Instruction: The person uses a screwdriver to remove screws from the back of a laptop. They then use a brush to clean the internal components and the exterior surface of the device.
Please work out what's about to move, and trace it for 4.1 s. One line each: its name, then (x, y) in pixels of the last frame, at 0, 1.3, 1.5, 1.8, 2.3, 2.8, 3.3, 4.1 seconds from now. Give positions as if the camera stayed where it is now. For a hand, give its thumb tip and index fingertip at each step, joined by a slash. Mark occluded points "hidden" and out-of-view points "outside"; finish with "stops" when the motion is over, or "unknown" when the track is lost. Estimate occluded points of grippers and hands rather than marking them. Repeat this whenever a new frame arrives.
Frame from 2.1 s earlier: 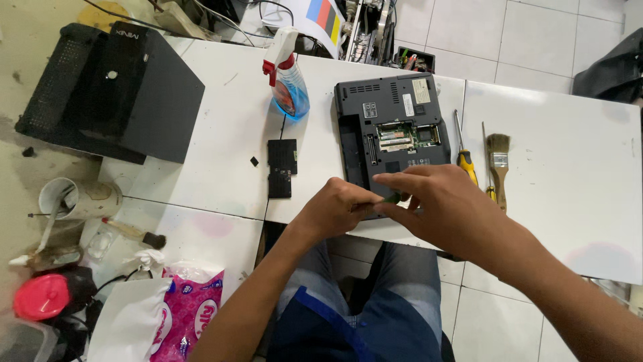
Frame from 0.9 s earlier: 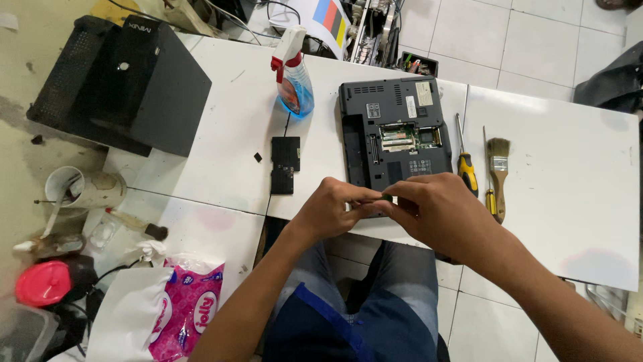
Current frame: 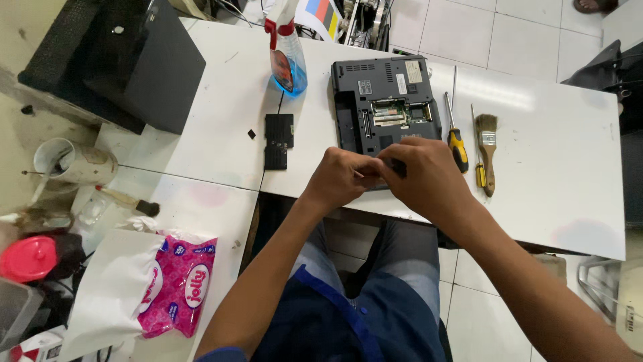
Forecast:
green-handled screwdriver: hidden (382, 146) (381, 144) (371, 158) (364, 152) (374, 141) (375, 142) (372, 151)
left hand: (387, 177)/(387, 173) (372, 164)/(373, 161) (374, 168)/(372, 163) (370, 173)/(365, 175) (371, 173)/(361, 169) (374, 164)/(368, 166) (364, 165)/(371, 162) (376, 171)/(372, 169)
right hand: (378, 165)/(376, 155) (370, 145)/(377, 130) (370, 143)/(371, 133) (375, 161)/(354, 143) (354, 159)/(360, 143) (370, 152)/(367, 123) (374, 149)/(377, 129) (378, 153)/(379, 143)

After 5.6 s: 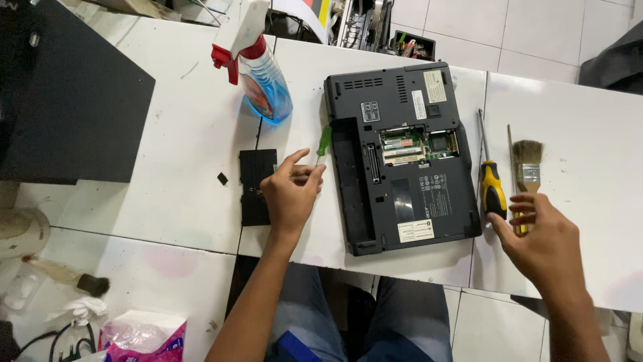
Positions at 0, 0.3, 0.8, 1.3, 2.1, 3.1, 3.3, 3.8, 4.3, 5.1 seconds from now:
long thin screwdriver with translucent yellow handle: (515, 191) (515, 191) (514, 209) (593, 230) (454, 272) (355, 259) (352, 278) (400, 267) (414, 256) (403, 272)
left hand: (323, 167)/(310, 151) (328, 169)/(317, 147) (335, 182)/(340, 170) (372, 256)/(360, 218) (373, 255)/(367, 236) (355, 257)/(369, 244) (360, 280)/(359, 272) (401, 257)/(405, 255) (402, 263)/(416, 229) (405, 265)/(405, 256)
right hand: (492, 218)/(513, 204) (488, 207)/(501, 180) (514, 231)/(522, 220) (630, 257)/(604, 228) (455, 271)/(455, 264) (380, 273)/(366, 280) (378, 286)/(353, 290) (416, 274)/(420, 259) (404, 262)/(396, 256) (408, 273)/(389, 243)

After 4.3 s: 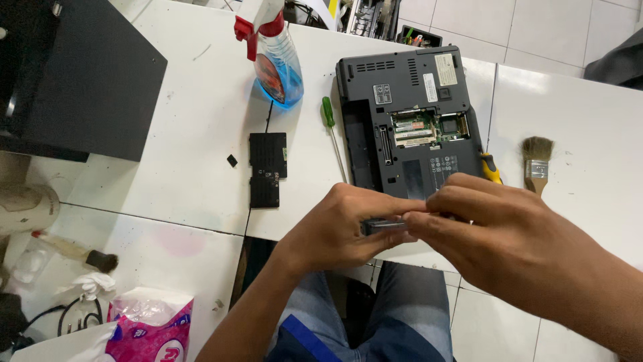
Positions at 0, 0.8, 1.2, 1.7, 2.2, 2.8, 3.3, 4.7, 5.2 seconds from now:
long thin screwdriver with translucent yellow handle: (434, 215) (419, 231) (422, 226) (425, 218) (428, 211) (428, 217) (432, 213) hidden hidden
left hand: (414, 238)/(428, 205) (418, 239)/(417, 231) (427, 253)/(449, 214) (432, 236)/(405, 220) (428, 233)/(428, 218) (426, 238)/(441, 223) (433, 231)/(445, 203) (413, 222)/(432, 212) (436, 256)/(407, 237)
right hand: (417, 235)/(410, 228) (420, 247)/(402, 217) (421, 257)/(409, 241) (414, 240)/(420, 221) (440, 229)/(412, 231) (430, 241)/(416, 230) (448, 227)/(423, 232) (438, 240)/(396, 214) (429, 245)/(402, 244)

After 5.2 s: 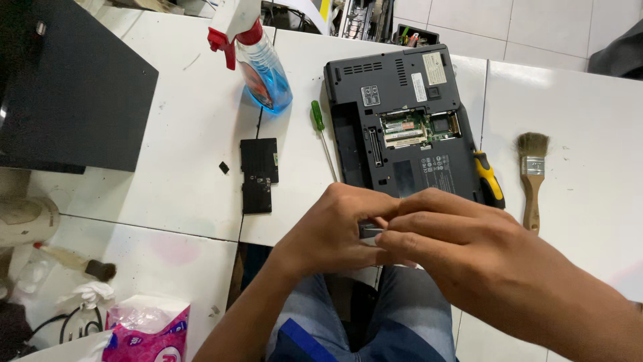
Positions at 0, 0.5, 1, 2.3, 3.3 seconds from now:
long thin screwdriver with translucent yellow handle: hidden (395, 209) (537, 157) (580, 196) (509, 254)
black laptop: (400, 133) (400, 133) (400, 133) (403, 145) (407, 167)
left hand: (416, 259)/(389, 240) (410, 234)/(404, 200) (423, 193)/(416, 170) (461, 233)/(469, 151) (412, 191)/(368, 144)
right hand: (406, 248)/(380, 248) (402, 234)/(406, 172) (555, 165)/(567, 150) (604, 191)/(608, 187) (500, 207)/(474, 225)

